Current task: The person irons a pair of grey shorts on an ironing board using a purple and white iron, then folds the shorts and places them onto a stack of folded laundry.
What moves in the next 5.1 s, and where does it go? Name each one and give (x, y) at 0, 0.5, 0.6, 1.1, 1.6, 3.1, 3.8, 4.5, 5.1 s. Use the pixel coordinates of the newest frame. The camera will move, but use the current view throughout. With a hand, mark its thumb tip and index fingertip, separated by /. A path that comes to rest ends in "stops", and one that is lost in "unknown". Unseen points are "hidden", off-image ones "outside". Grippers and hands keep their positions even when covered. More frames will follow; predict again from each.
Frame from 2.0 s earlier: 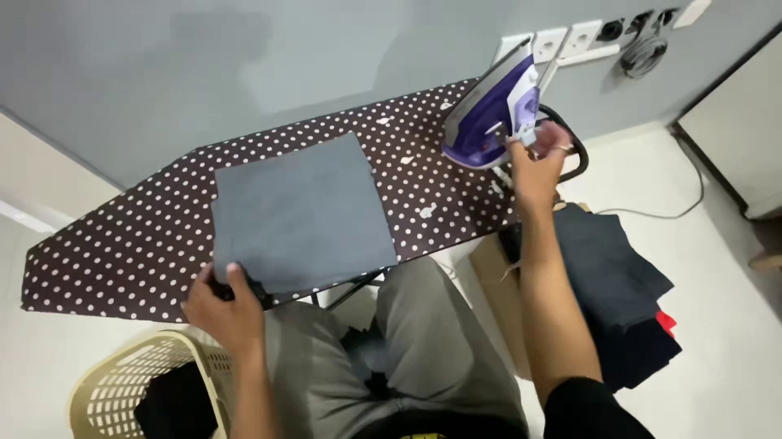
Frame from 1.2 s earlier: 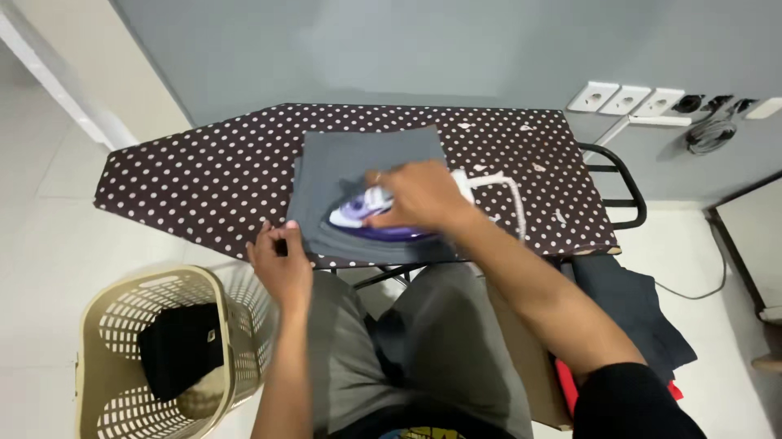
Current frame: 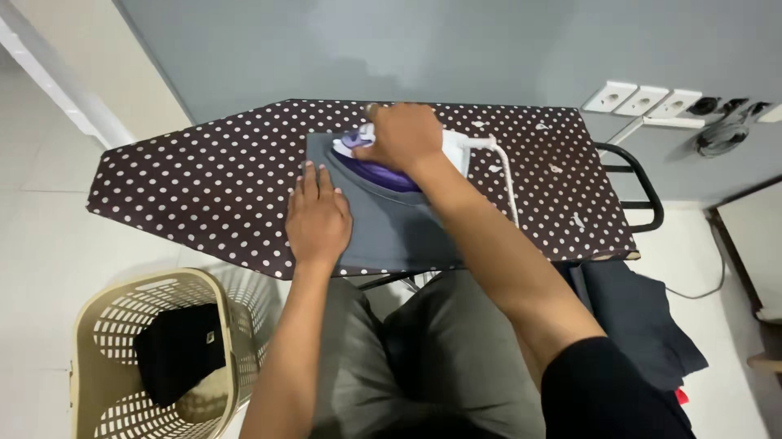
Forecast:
purple and white iron: (397, 163) (448, 156) (436, 149) (434, 141) (407, 143) (470, 238) (492, 233) (437, 172) (472, 158)
left hand: (335, 190)/(322, 170) (334, 193)/(321, 170) (333, 194)/(321, 170) (332, 197)/(319, 173) (333, 197)/(319, 174) (310, 237)/(296, 247) (299, 240)/(289, 254) (418, 235)/(362, 205) (423, 237)/(358, 204)
right hand: (354, 152)/(372, 121) (415, 142)/(428, 115) (396, 140)/(415, 116) (377, 120)/(413, 107) (357, 127)/(378, 113) (421, 219)/(446, 204) (442, 208)/(469, 196) (385, 147)/(411, 133) (427, 117)/(458, 117)

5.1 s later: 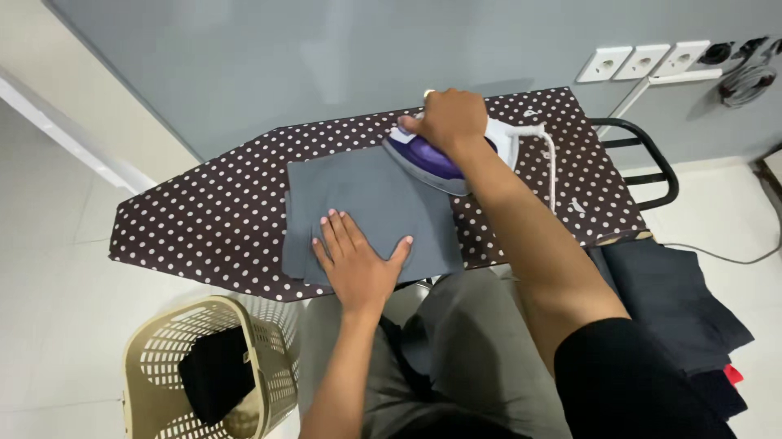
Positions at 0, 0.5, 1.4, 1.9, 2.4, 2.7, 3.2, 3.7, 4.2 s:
purple and white iron: (450, 155) (524, 91) (540, 110) stops
folded grey shorts: (370, 216) (370, 216) (364, 220) (390, 250) (380, 254) (392, 261) (432, 265) (533, 301) (676, 330)
left hand: (410, 240)/(342, 216) (407, 240)/(340, 214) (447, 299)/(454, 301) (397, 273)/(418, 273) (348, 274)/(376, 268) (321, 253)/(355, 244) (316, 249)/(358, 239) (409, 260)/(414, 242) (621, 267)/(609, 260)
right hand: (399, 122)/(433, 115) (564, 56)/(554, 78) (425, 215)/(429, 218) (444, 284)/(447, 281) (491, 253)/(491, 259) (426, 184)/(425, 206) (470, 247)/(467, 236) (600, 317)/(597, 293) (689, 364)/(695, 353)

